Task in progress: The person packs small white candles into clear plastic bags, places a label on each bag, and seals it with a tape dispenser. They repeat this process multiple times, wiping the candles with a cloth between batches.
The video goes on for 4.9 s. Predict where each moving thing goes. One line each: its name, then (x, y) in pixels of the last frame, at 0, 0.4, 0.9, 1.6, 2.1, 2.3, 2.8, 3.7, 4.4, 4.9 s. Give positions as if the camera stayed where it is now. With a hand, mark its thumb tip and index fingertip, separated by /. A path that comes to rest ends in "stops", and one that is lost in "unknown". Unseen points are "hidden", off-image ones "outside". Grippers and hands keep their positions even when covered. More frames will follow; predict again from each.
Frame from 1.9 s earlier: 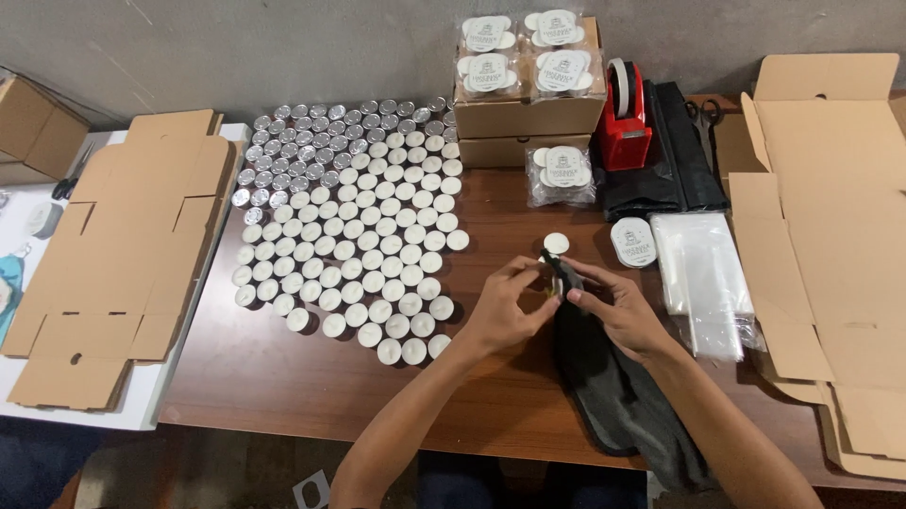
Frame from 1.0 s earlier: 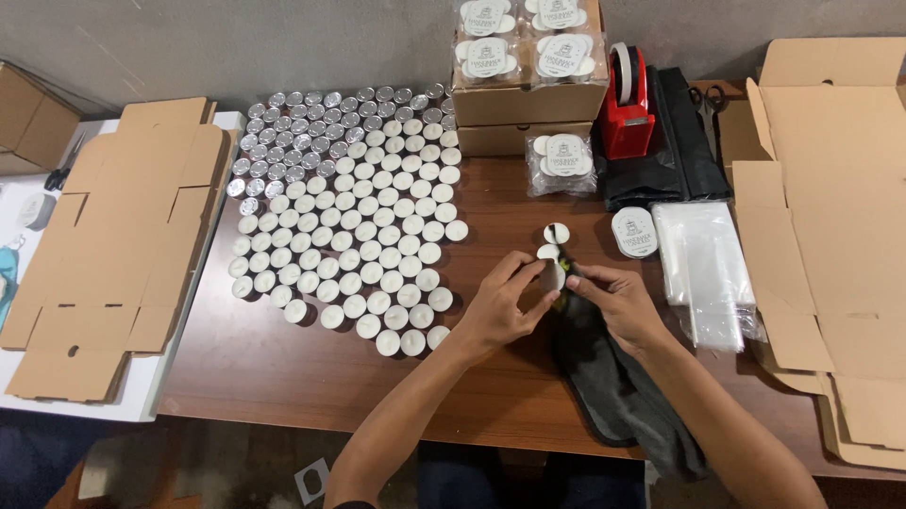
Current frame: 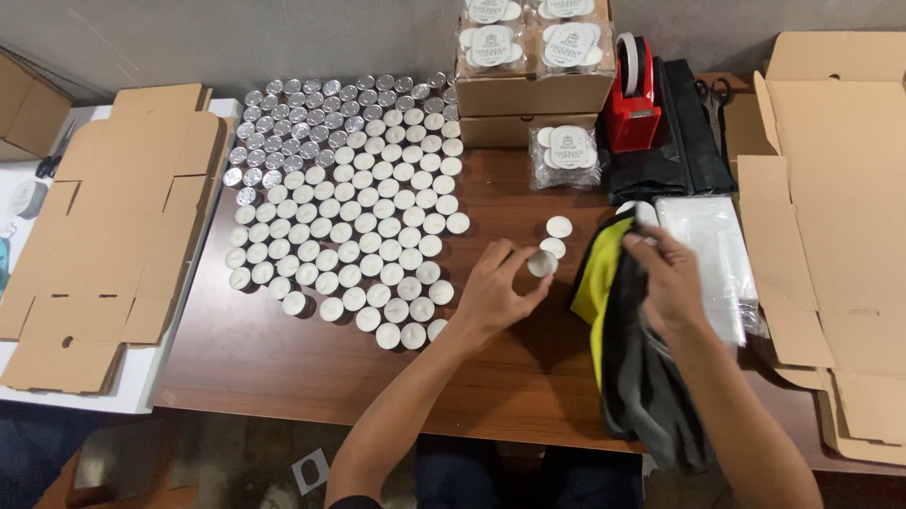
gray and yellow cloth: (630, 336) (635, 338) (629, 339) (624, 345) (615, 363) (612, 369) (613, 366) (611, 366) stops
white tealight candle: (542, 263) (534, 265) (524, 249) stops
white tealight candle: (457, 222) (457, 222) (457, 222) (457, 231) (552, 270) (550, 272) (550, 287) (548, 285) (545, 281) (542, 280)
left hand: (549, 278)/(536, 253) (543, 279)/(525, 255) (535, 260)/(519, 226) (452, 240)/(455, 225) (561, 287)/(550, 253) (562, 286)/(548, 269) (561, 296)/(545, 282) (558, 300)/(546, 277) (551, 296)/(538, 275) (546, 295)/(539, 268)
right hand: (629, 238)/(630, 229) (631, 234)/(630, 220) (625, 242)/(626, 228) (620, 255)/(624, 235) (577, 268)/(575, 258) (565, 277)/(553, 258) (567, 289)/(559, 264) (562, 292)/(559, 264) (558, 288)/(554, 264) (557, 285)/(552, 268)

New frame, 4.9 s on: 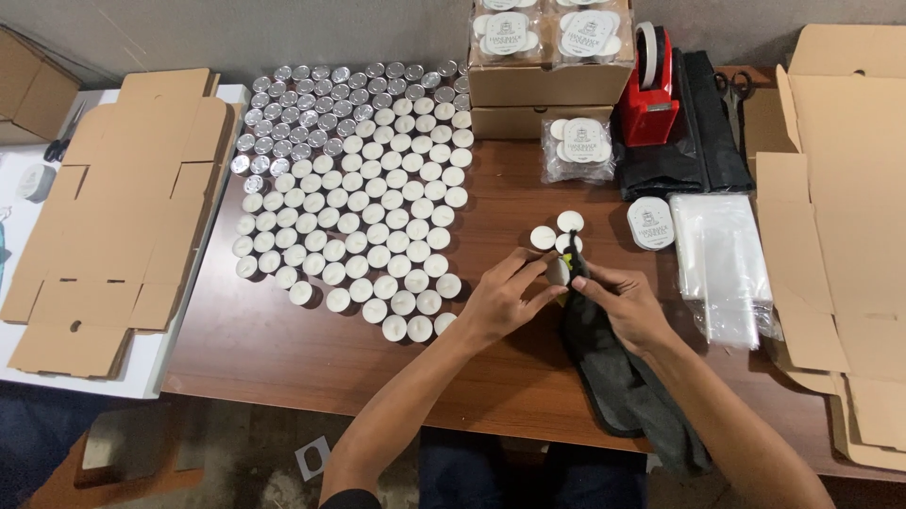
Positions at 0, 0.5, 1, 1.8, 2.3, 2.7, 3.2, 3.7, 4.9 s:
gray and yellow cloth: (617, 361) (664, 344) (679, 387) (714, 397) (732, 420) (716, 439) stops
white tealight candle: (558, 271) (519, 258) stops
clear plastic bag: hidden hidden hidden hidden hidden (715, 291) (715, 291) (717, 302) (781, 372)
left hand: (560, 287)/(554, 260) (527, 272)/(519, 244) (544, 270)/(517, 230) (535, 281)/(540, 269) (535, 285)/(544, 275) (538, 294)/(550, 284) (541, 299)/(556, 290) (536, 299)/(554, 290) (535, 302)/(556, 297)
right hand: (572, 277)/(566, 260) (656, 239)/(660, 224) (738, 395)/(721, 374) (719, 456)/(724, 431) (729, 387)/(746, 362) (721, 346)/(730, 319) (713, 344)/(731, 340) (750, 361)/(733, 355) (847, 400)/(847, 394)

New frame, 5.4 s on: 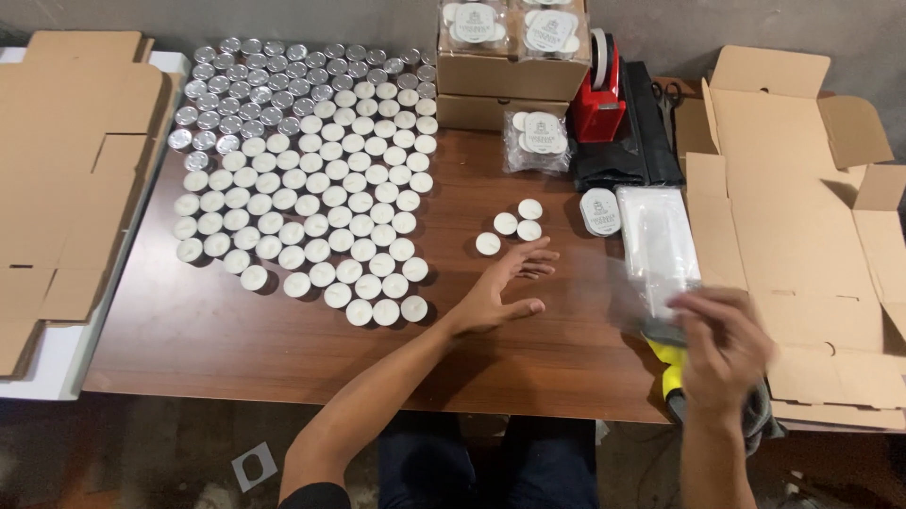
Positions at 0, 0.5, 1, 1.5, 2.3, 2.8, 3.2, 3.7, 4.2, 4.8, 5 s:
white tealight candle: (529, 230) (529, 230) (529, 230) (529, 230) (529, 230) (529, 230) (529, 230) (545, 231) (549, 240) (532, 246) (530, 240)
clear plastic bag: (648, 304) (523, 232) (531, 238) (533, 242) (544, 234) (514, 242) (488, 227) (487, 229) (493, 230) (511, 245) (521, 252)
left hand: (545, 302)/(550, 239) (518, 234)/(525, 240) (525, 244)/(527, 240) (521, 242)/(530, 240) (471, 248)/(516, 212) (490, 232)/(507, 207) (460, 215)/(475, 198) (461, 218)/(474, 201) (470, 219)/(486, 203) (490, 237)/(497, 229) (504, 242)/(514, 232)
right hand: (690, 306)/(681, 305) (575, 221)/(593, 187) (572, 223)/(582, 223) (587, 246)/(572, 237) (566, 255)/(557, 210) (547, 263)/(532, 218) (561, 239)/(558, 226) (543, 249)/(560, 228) (547, 259)/(561, 229) (536, 261)/(543, 232) (538, 256)/(549, 231)

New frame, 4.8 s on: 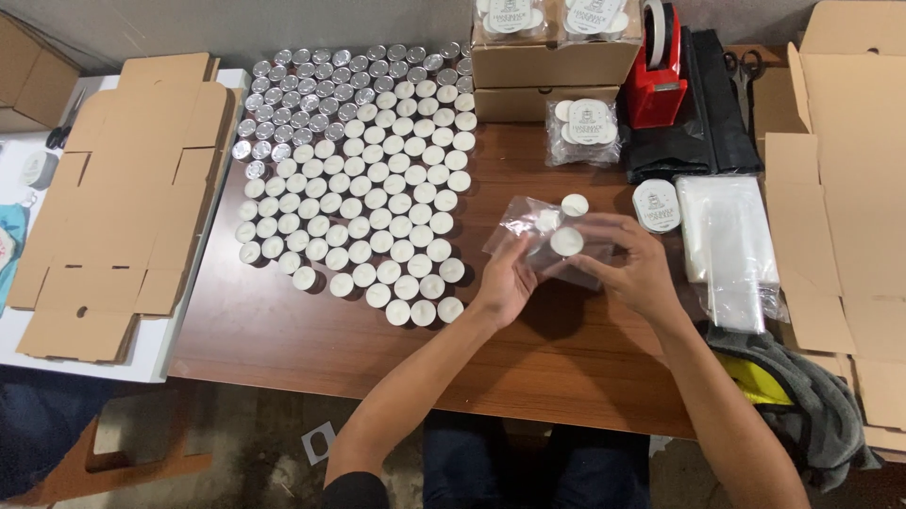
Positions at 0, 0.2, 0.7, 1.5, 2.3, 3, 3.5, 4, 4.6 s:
white tealight candle: (546, 221) (546, 221) (546, 221) (546, 221) (546, 221) (599, 219) (609, 236) (570, 249) (546, 270)
white tealight candle: (566, 242) (565, 235) (555, 229) (542, 233) (502, 204) (519, 215) (527, 222) (543, 233) (549, 239)
clear plastic bag: (545, 240) (556, 248) (556, 247) (566, 255) (538, 215) (554, 232) (560, 241) (573, 255) (578, 260)
left hand: (523, 233)/(532, 224) (536, 238)/(548, 228) (542, 244)/(551, 235) (526, 233)/(540, 235) (488, 207)/(499, 201) (508, 217)/(518, 212) (509, 225)/(518, 217) (528, 237)/(537, 229) (531, 240)/(540, 232)
right hand: (570, 258)/(577, 228) (572, 253)/(584, 226) (582, 252)/(570, 241) (587, 265)/(564, 259) (563, 258)/(564, 241) (592, 235)/(610, 221) (604, 257)/(616, 218) (584, 270)/(586, 239) (591, 270)/(553, 261)

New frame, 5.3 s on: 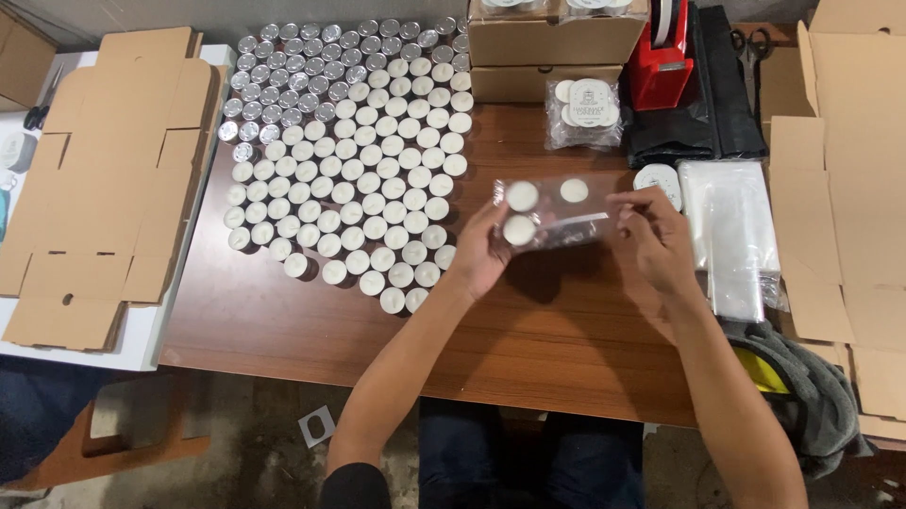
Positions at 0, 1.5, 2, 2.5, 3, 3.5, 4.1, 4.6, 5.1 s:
white tealight candle: (518, 229) (525, 243) (535, 249) (533, 246) (533, 248) (542, 250) (510, 224) (510, 227) (519, 236)
white tealight candle: hidden hidden hidden hidden hidden hidden (527, 238) (533, 248) (634, 206)
white tealight candle: (573, 189) (606, 223) (594, 222) (583, 221) (573, 215) (571, 220) (535, 191) (535, 195) (548, 208)
white tealight candle: (521, 197) (530, 209) (540, 216) (536, 215) (536, 215) (540, 219) (503, 193) (504, 196) (517, 205)
clear plastic bag: (558, 212) (565, 227) (571, 232) (568, 231) (568, 233) (573, 236) (542, 203) (544, 205) (555, 219)
left hand: (508, 197)/(522, 190) (520, 208)/(534, 200) (527, 217)/(538, 207) (525, 217)/(534, 206) (526, 215)/(537, 205) (530, 222)/(540, 208) (492, 193)/(503, 178) (490, 196)/(503, 182) (506, 204)/(516, 190)
right hand: (628, 219)/(610, 205) (604, 243)/(616, 210) (601, 244)/(608, 205) (601, 233)/(609, 224) (618, 240)/(595, 226) (621, 238)/(592, 220) (615, 218)/(604, 208) (530, 262)/(535, 242) (619, 229)/(638, 194)

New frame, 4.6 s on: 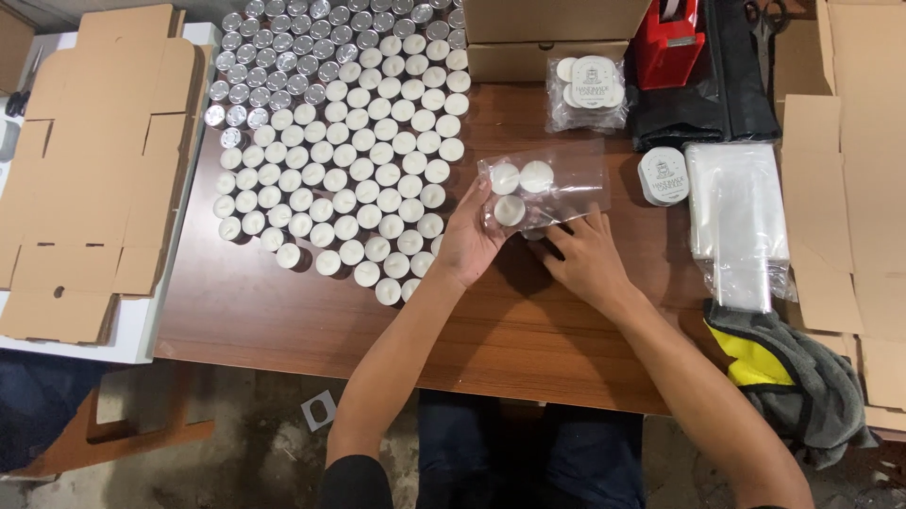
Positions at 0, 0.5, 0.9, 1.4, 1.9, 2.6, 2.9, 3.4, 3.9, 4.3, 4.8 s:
white tealight candle: (510, 211) (520, 220) (538, 238) (538, 238) (545, 245) (541, 242) (531, 230) (578, 240) (598, 248) stops
white tealight candle: (534, 232) (641, 187) (597, 235) (585, 237) (586, 241) (574, 239) (562, 219) (602, 220) (605, 223) (602, 223) (597, 221)
white tealight candle: (537, 177) (550, 190) (571, 212) (567, 210) (573, 211) (570, 207) (549, 188) (573, 203) (570, 224) stops
white tealight candle: (504, 178) (517, 188) (540, 206) (536, 207) (541, 214) (538, 212) (518, 201) (551, 224) (568, 249) stops
clear plastic bag: (545, 187) (557, 202) (577, 223) (573, 220) (578, 225) (574, 220) (560, 198) (589, 197) (583, 216) (582, 219) (575, 217)
left hand: (489, 179)/(502, 163) (505, 187)/(517, 171) (532, 210)/(540, 190) (532, 213)/(538, 198) (543, 219)/(549, 206) (545, 219)/(550, 204) (524, 210)/(527, 198) (541, 209)/(548, 198) (559, 216)/(566, 201) stops
right hand: (531, 247)/(536, 226) (624, 212)/(645, 175) (598, 258)/(591, 219) (600, 247)/(599, 224) (606, 238)/(603, 222) (633, 220)/(603, 216) (603, 213)/(606, 188) (620, 192)/(599, 191) (609, 197)/(600, 206) (622, 188)/(596, 198) (655, 203)/(666, 181)

